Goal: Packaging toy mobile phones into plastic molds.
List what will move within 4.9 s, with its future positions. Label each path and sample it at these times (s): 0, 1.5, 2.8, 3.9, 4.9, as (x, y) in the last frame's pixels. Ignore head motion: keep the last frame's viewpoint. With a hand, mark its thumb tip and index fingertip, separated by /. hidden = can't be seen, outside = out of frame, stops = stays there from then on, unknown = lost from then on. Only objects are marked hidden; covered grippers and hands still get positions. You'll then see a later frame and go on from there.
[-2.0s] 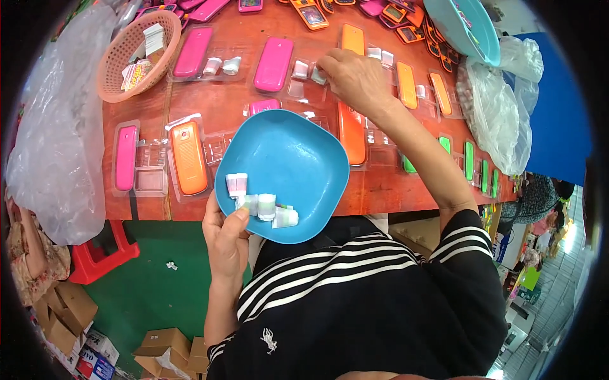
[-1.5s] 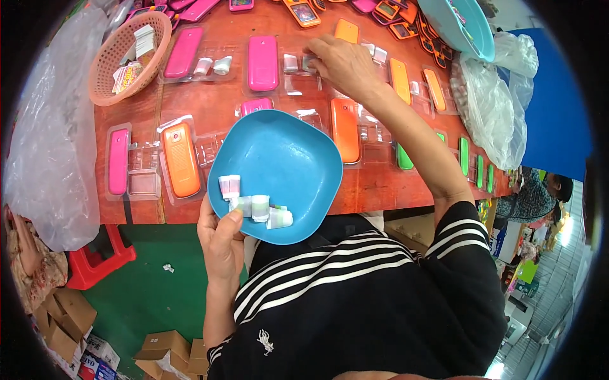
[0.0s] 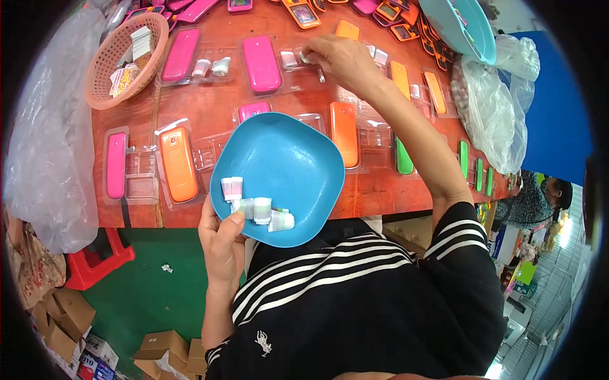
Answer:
blue plastic bowl: (277, 180) (242, 185) (248, 180) (297, 161) (393, 133)
white-green paper roll: (221, 66) (209, 53) (232, 56) stops
left hand: (235, 213)/(226, 180) (209, 224)/(201, 193) (213, 216)/(206, 188) (255, 190)/(247, 157) (365, 133)/(358, 111)
right hand: (310, 57)/(307, 53) (214, 46)/(212, 42) (237, 46)/(239, 41) (356, 91)/(349, 78) (420, 94)/(421, 92)

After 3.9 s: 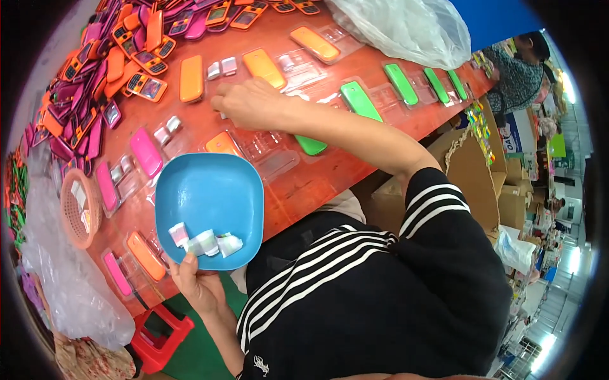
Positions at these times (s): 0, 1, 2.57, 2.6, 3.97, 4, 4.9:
blue plastic bowl: (209, 211) (263, 133) (310, 92) (314, 92) (321, 101) (321, 101) (263, 107)
white-green paper roll: (207, 242) (207, 242) (327, 39) (331, 40) (322, 35) stops
white-pink paper roll: (179, 234) (179, 234) (179, 234) (179, 234) (335, 33) stops
left hand: (184, 256)/(173, 232) (224, 163)/(219, 141) (275, 104)/(272, 96) (277, 103)/(275, 95) (291, 113)/(284, 104) (290, 113)/(283, 104) (240, 128)/(239, 114)
right hand: (229, 112)/(217, 104) (303, 55)/(305, 51) (315, 29)/(322, 32) (316, 30)/(323, 31) (339, 34)/(337, 31) (338, 34)/(337, 31) (282, 102)/(272, 95)

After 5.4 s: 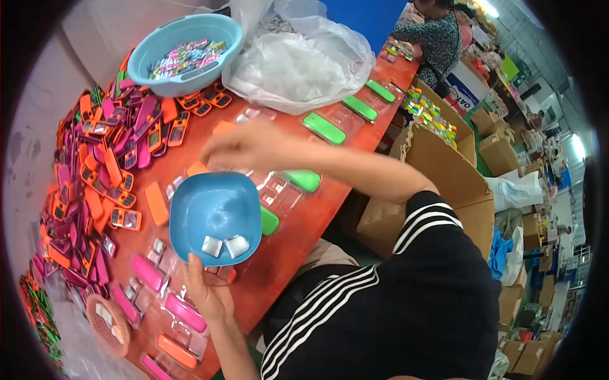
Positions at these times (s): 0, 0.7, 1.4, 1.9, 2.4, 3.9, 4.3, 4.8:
blue plastic bowl: (216, 218) (274, 14) (299, 22) (307, 29) (307, 28) (257, 94) (208, 294) (227, 378)
left hand: (188, 256)/(189, 236) (298, 33)/(293, 23) (298, 49)/(274, 46) (292, 41)/(291, 33) (296, 20)/(278, 26) (210, 88)/(242, 84) (183, 318)/(184, 288) outside/(215, 369)
right hand: (215, 165)/(203, 155) (299, 17)/outside (313, 34)/(304, 16) (317, 43)/(322, 21) (312, 42)/(322, 24) (297, 65)/(276, 75) (199, 234)/(186, 227) (225, 371)/(214, 373)

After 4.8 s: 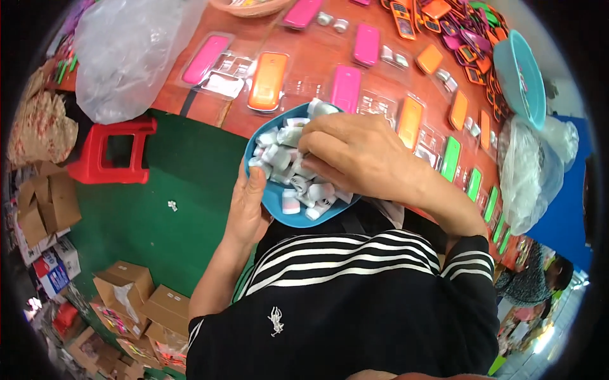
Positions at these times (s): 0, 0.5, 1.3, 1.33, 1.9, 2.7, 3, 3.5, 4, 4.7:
blue plastic bowl: (303, 166) (233, 171) (232, 163) (233, 162) (255, 171) (333, 166) stops
white paper roll: hidden (207, 122) (207, 122) (207, 122) (250, 117) (330, 124) (332, 136) (334, 146) (335, 137) (273, 78)
white-green paper roll: hidden (210, 140) (210, 140) (210, 140) (241, 132) (320, 131) (319, 150) (281, 146) (331, 182) (269, 149)
left hand: (253, 162)/(269, 140) (188, 191)/(209, 166) (190, 184)/(209, 158) (191, 183)/(210, 157) (215, 178)/(234, 153) (289, 176)/(264, 148) (320, 167)/(308, 127) (264, 152)/(267, 126) (325, 193)/(319, 131) (274, 158)/(251, 115)
right hand: (313, 161)/(311, 145) (233, 68)/(232, 60) (226, 97)/(221, 85) (228, 109)/(223, 96) (279, 116)/(260, 101) (347, 126)/(333, 111) (347, 132)/(333, 121) (354, 147)/(342, 130) (344, 141)/(339, 121) (279, 81)/(279, 72)

